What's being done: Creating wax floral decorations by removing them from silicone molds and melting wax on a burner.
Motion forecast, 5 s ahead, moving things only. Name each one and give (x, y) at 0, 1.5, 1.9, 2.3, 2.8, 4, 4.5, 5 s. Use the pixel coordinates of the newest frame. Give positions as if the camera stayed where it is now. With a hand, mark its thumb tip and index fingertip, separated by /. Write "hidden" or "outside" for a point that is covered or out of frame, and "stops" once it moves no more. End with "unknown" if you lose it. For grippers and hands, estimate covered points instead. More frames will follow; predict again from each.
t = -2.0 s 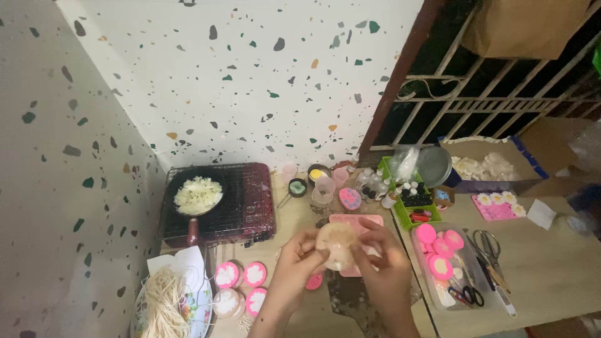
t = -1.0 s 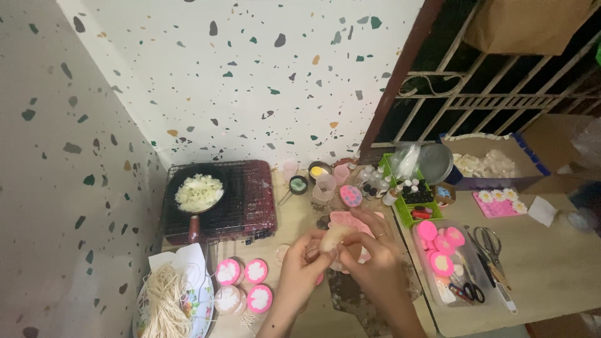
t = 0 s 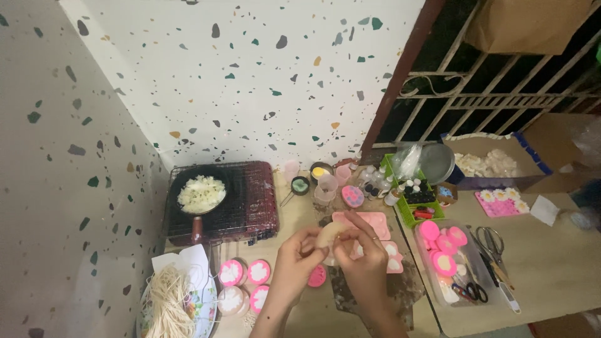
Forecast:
translucent beige round silicone mold: (332, 235) (329, 247) (327, 240) (349, 275) (327, 222) (294, 280) stops
left hand: (326, 250)/(327, 232) (320, 247)/(323, 237) (310, 239)/(315, 231) (323, 280)/(333, 270) (264, 228)/(284, 216) (220, 323)/(233, 314) (235, 317)/(249, 310) (237, 320)/(249, 313)
right hand: (340, 243)/(342, 238) (334, 257)/(336, 253) (357, 243)/(355, 231) (347, 270)/(347, 251) (343, 236)/(346, 225) (299, 283)/(298, 276) (293, 283)/(296, 281) (292, 285)/(295, 281)

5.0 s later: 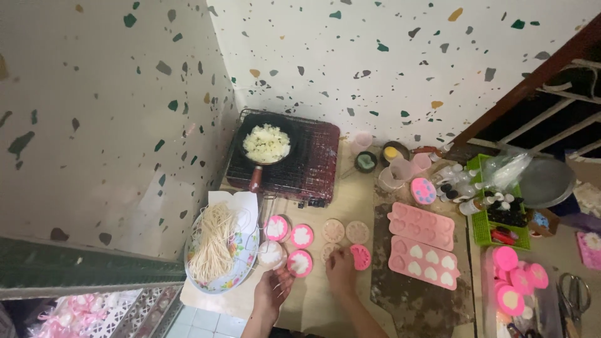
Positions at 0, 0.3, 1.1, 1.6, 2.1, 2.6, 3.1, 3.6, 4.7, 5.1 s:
round pink silicone mold: (301, 236) (301, 236) (303, 281) (370, 239) (415, 243) (473, 257) (528, 291) (555, 312) (571, 277) (557, 257)
white wax flower: (301, 236) (301, 236) (305, 282) (369, 239) (412, 244) (465, 257) (512, 289) (532, 309) (551, 272) (542, 254)
left hand: (271, 271)/(283, 269) (274, 276)/(282, 279) (301, 273)/(306, 271) (369, 235)/(369, 228) (412, 234)/(419, 232) (473, 250)/(474, 249) (521, 292)/(534, 281) (549, 320)/(538, 298) (574, 271)/(576, 262) (572, 258)/(553, 243)
right hand: (330, 258)/(334, 256) (319, 249)/(325, 244) (308, 296)/(309, 266) (374, 250)/(370, 246) (422, 263)/(414, 249) (474, 281)/(469, 263) (542, 306)/(505, 289) (539, 298)/(541, 302) (581, 286)/(551, 289) (550, 271)/(534, 270)

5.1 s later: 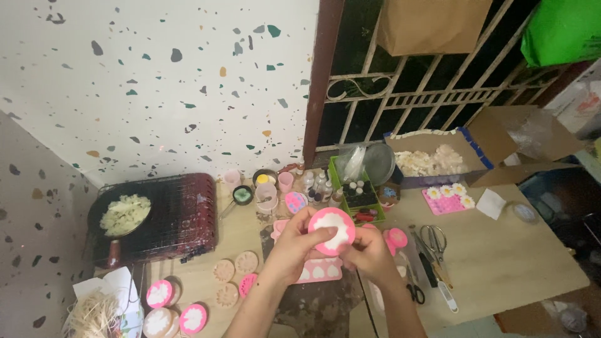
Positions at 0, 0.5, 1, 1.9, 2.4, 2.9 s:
round pink silicone mold: (332, 231) (337, 250) (331, 240) (335, 268) (326, 245) (298, 252)
white wax flower: (332, 231) (338, 249) (331, 241) (335, 271) (328, 247) (303, 258)
left hand: (332, 229)/(327, 221) (328, 246)/(339, 233) (330, 236)/(336, 230) (323, 260)/(332, 257) (319, 244)/(322, 240) (284, 244)/(293, 246)
right hand: (341, 242)/(339, 245) (358, 253)/(347, 257) (339, 249)/(338, 250) (355, 284)/(356, 274) (319, 260)/(341, 226) (285, 271)/(332, 239)

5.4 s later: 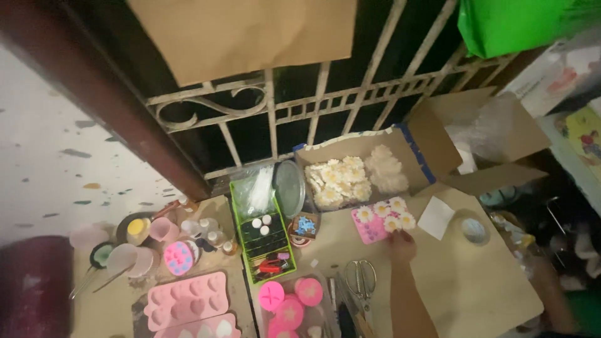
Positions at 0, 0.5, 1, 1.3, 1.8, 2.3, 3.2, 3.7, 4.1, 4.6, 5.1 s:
right hand: (395, 229)/(397, 231) (361, 227)/(358, 236) outside outside outside outside outside outside outside outside outside

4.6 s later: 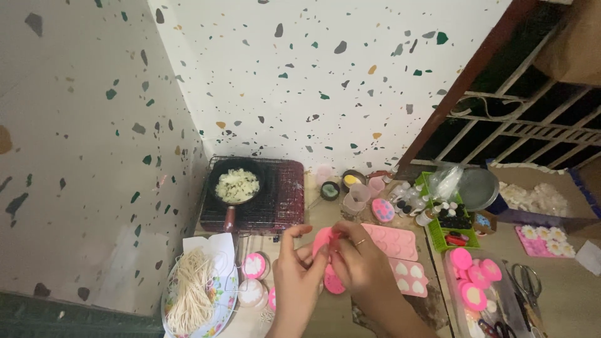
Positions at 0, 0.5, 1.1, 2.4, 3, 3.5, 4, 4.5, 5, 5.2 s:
round pink silicone mold: (324, 244) (326, 246) (327, 245) (327, 260) (308, 304) (287, 261) stops
round pink silicone mold with white wax: (272, 300) (272, 300) (272, 300) (272, 300) (272, 300) (286, 295) (285, 293) (287, 275) (306, 274) (298, 285)
left hand: (323, 250)/(311, 230) (313, 242)/(301, 225) (316, 246)/(307, 231) (314, 258)/(303, 251) (293, 315)/(287, 308) (288, 310)/(281, 283) (288, 309)/(279, 282) (299, 288)/(281, 264) (309, 273)/(311, 271) (298, 285)/(304, 283)
right hand: (334, 254)/(337, 238) (330, 255)/(331, 248) (331, 252)/(336, 247) (328, 263)/(333, 256) (318, 304)/(321, 300) (292, 259)/(291, 254) (289, 260)/(291, 255) (300, 259)/(299, 259) (318, 273)/(319, 280) (312, 286)/(316, 296)

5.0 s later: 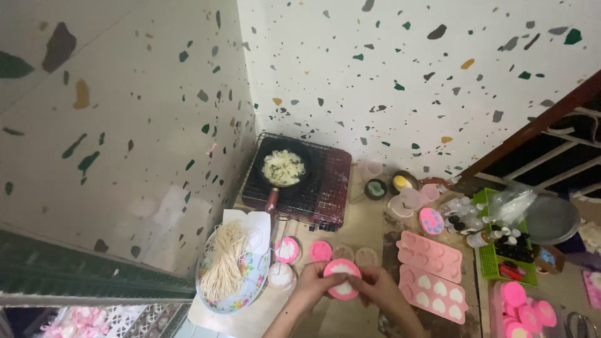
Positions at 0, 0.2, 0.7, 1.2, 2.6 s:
round pink silicone mold with white wax: (342, 279) (330, 287) (292, 291) (284, 282) (283, 279)
thin stirring stick: hidden hidden (403, 209) (438, 189) (292, 171)
left hand: (343, 275)/(344, 273) (329, 285)/(335, 284) (285, 300)/(288, 298) (281, 281)/(281, 278) (284, 280)/(288, 276)
right hand: (352, 277)/(350, 284) (342, 288)/(344, 298) (399, 213)/(407, 211) (436, 197)/(438, 197) (303, 176)/(299, 173)

